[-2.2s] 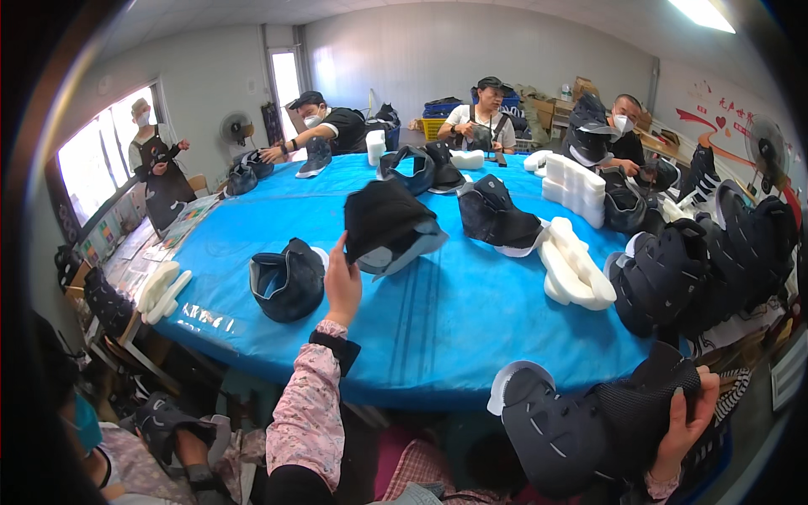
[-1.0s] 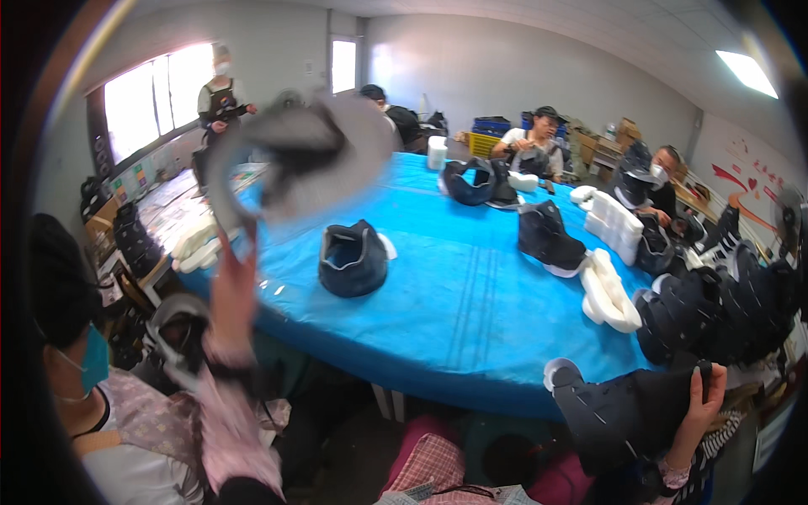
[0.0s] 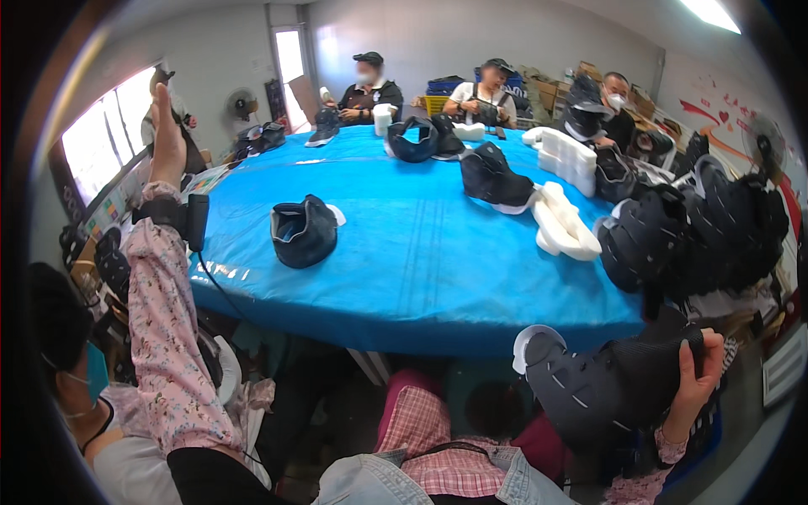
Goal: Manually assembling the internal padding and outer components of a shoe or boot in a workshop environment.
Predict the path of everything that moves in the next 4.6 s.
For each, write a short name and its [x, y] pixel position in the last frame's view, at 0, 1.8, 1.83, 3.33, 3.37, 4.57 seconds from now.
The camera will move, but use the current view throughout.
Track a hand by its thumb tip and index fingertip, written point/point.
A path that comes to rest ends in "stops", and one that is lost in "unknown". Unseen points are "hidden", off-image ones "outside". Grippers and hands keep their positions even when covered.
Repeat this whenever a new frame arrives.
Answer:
tall black boot upper with padded collar: [606, 383] [512, 260] [503, 249] [436, 243] [435, 243] [452, 255]
left hand: [169, 100]/[157, 84] [414, 319]/[429, 303] [412, 314]/[426, 297] [402, 229]/[397, 223] [404, 230]/[399, 223] [438, 285]/[439, 273]
right hand: [683, 340]/[691, 342] [544, 182]/[556, 167] [526, 174]/[537, 158] [484, 271]/[498, 256] [482, 274]/[495, 258] [482, 291]/[505, 279]

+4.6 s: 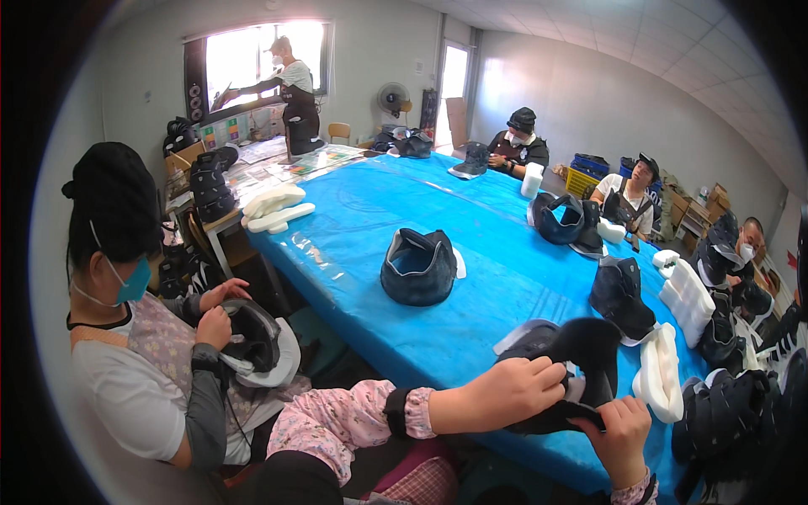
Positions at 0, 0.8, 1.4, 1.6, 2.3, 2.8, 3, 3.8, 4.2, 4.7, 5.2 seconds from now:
tall black boot upper with padded collar: [568, 376] [558, 375] [562, 373] [565, 370] [587, 376] [616, 403] [611, 401] [566, 429] [505, 441] [492, 476] [505, 483]
left hand: [542, 402]/[551, 393] [513, 376]/[515, 364] [503, 381]/[512, 369] [499, 381]/[510, 367] [530, 388]/[540, 378] [564, 415]/[569, 404] [575, 412]/[579, 403] [493, 441]/[498, 439] [433, 450]/[464, 432] [455, 464]/[473, 461] outside/[496, 487]
right hand: [574, 420]/[600, 419] [617, 419]/[614, 403] [627, 397]/[618, 393] [631, 394]/[622, 395] [639, 401]/[640, 400] [587, 434]/[597, 413] [598, 417]/[603, 415] [573, 461]/[599, 460] [565, 501]/[570, 469] [541, 499]/[533, 493] outside/[582, 487]

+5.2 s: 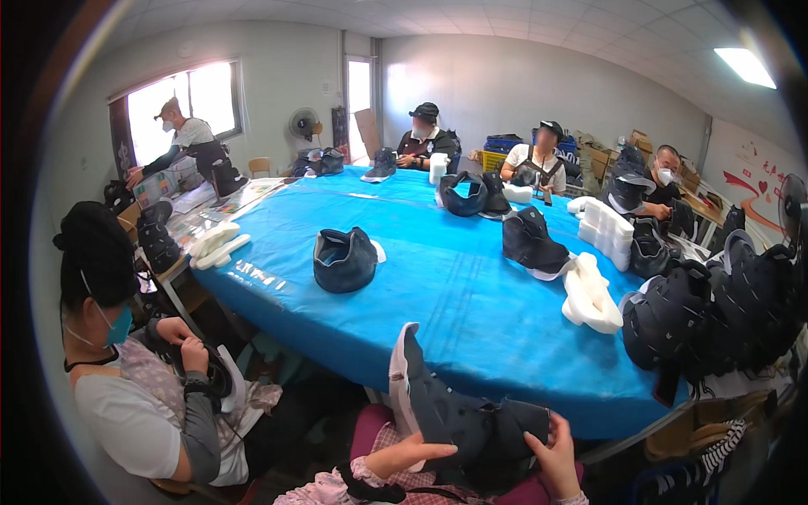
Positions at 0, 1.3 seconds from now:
tall black boot upper with padded collar: [467, 423] [429, 419]
left hand: [451, 447]/[460, 428] [397, 429]/[406, 407]
right hand: [529, 436]/[546, 412] [496, 420]/[506, 403]

